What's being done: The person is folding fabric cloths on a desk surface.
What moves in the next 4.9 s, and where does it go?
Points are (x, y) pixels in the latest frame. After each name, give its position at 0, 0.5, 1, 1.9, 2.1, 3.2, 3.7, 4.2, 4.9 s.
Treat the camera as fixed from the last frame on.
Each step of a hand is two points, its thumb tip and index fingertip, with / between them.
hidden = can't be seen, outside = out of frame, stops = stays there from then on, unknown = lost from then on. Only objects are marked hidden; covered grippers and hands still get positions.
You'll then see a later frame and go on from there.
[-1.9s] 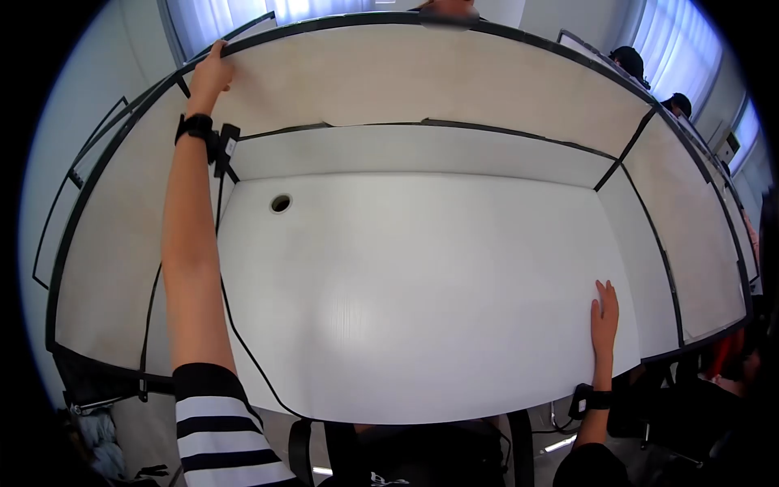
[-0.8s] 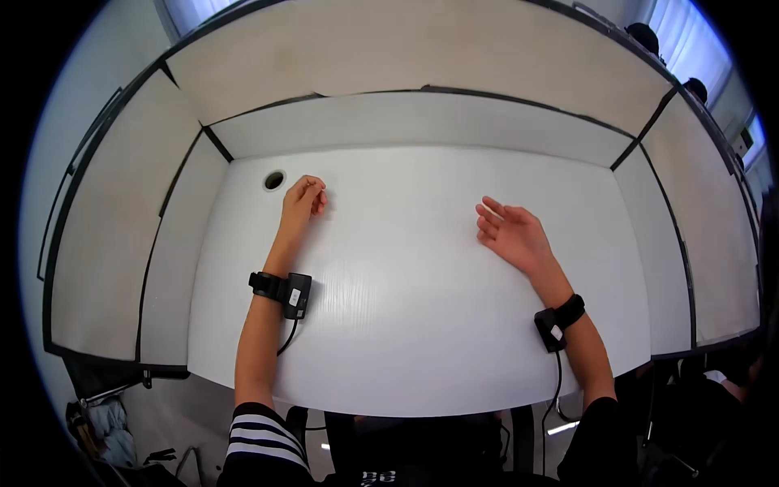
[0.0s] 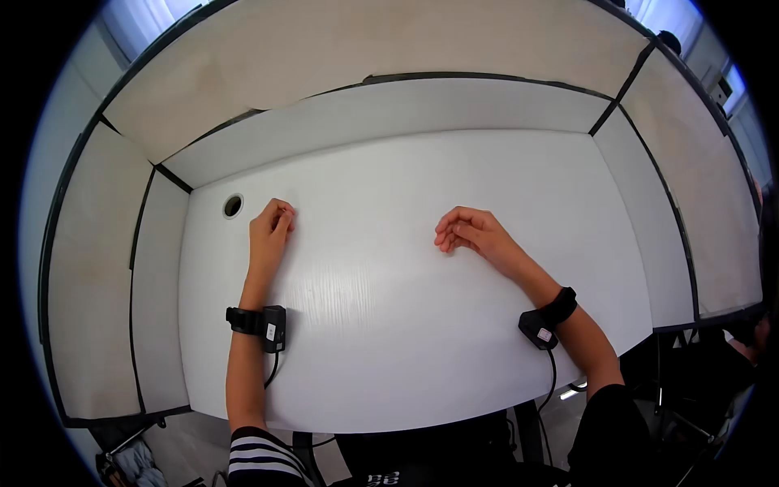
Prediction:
left hand: (286, 209)/(291, 213) (287, 207)/(292, 212) (230, 216)/(232, 208) (238, 208)/(232, 207) (238, 206)/(233, 207) (233, 207)/(235, 204) (233, 209)/(233, 193) stops

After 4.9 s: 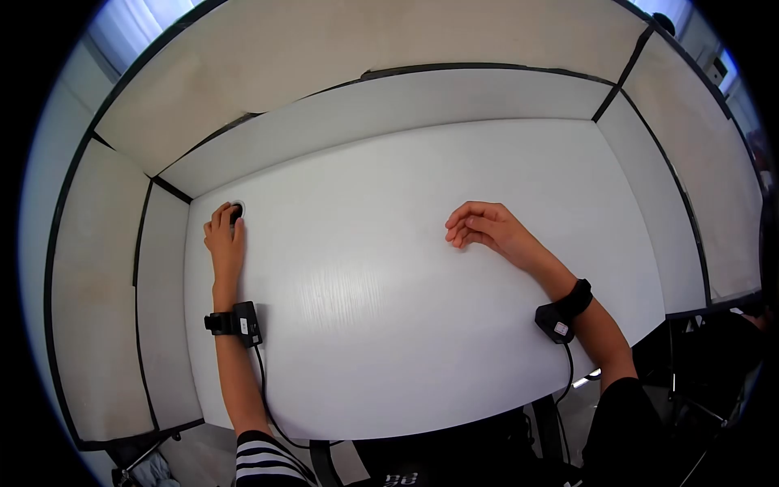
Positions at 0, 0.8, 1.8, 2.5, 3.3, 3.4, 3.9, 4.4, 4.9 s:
left hand: (239, 218)/(234, 205) (236, 219)/(238, 216) (233, 220)/(237, 216) (235, 220)/(237, 216) (235, 220)/(238, 217) (235, 220)/(239, 216) (235, 223)/(235, 215) (247, 244)/(235, 231) (265, 276)/(248, 255)
right hand: (468, 215)/(453, 224) (419, 124)/(407, 99) (440, 93)/(425, 54) (437, 112)/(397, 62) (452, 93)/(410, 52) (454, 94)/(420, 50) (555, 162)/(557, 162) (557, 187)/(556, 178) (542, 210)/(544, 185)

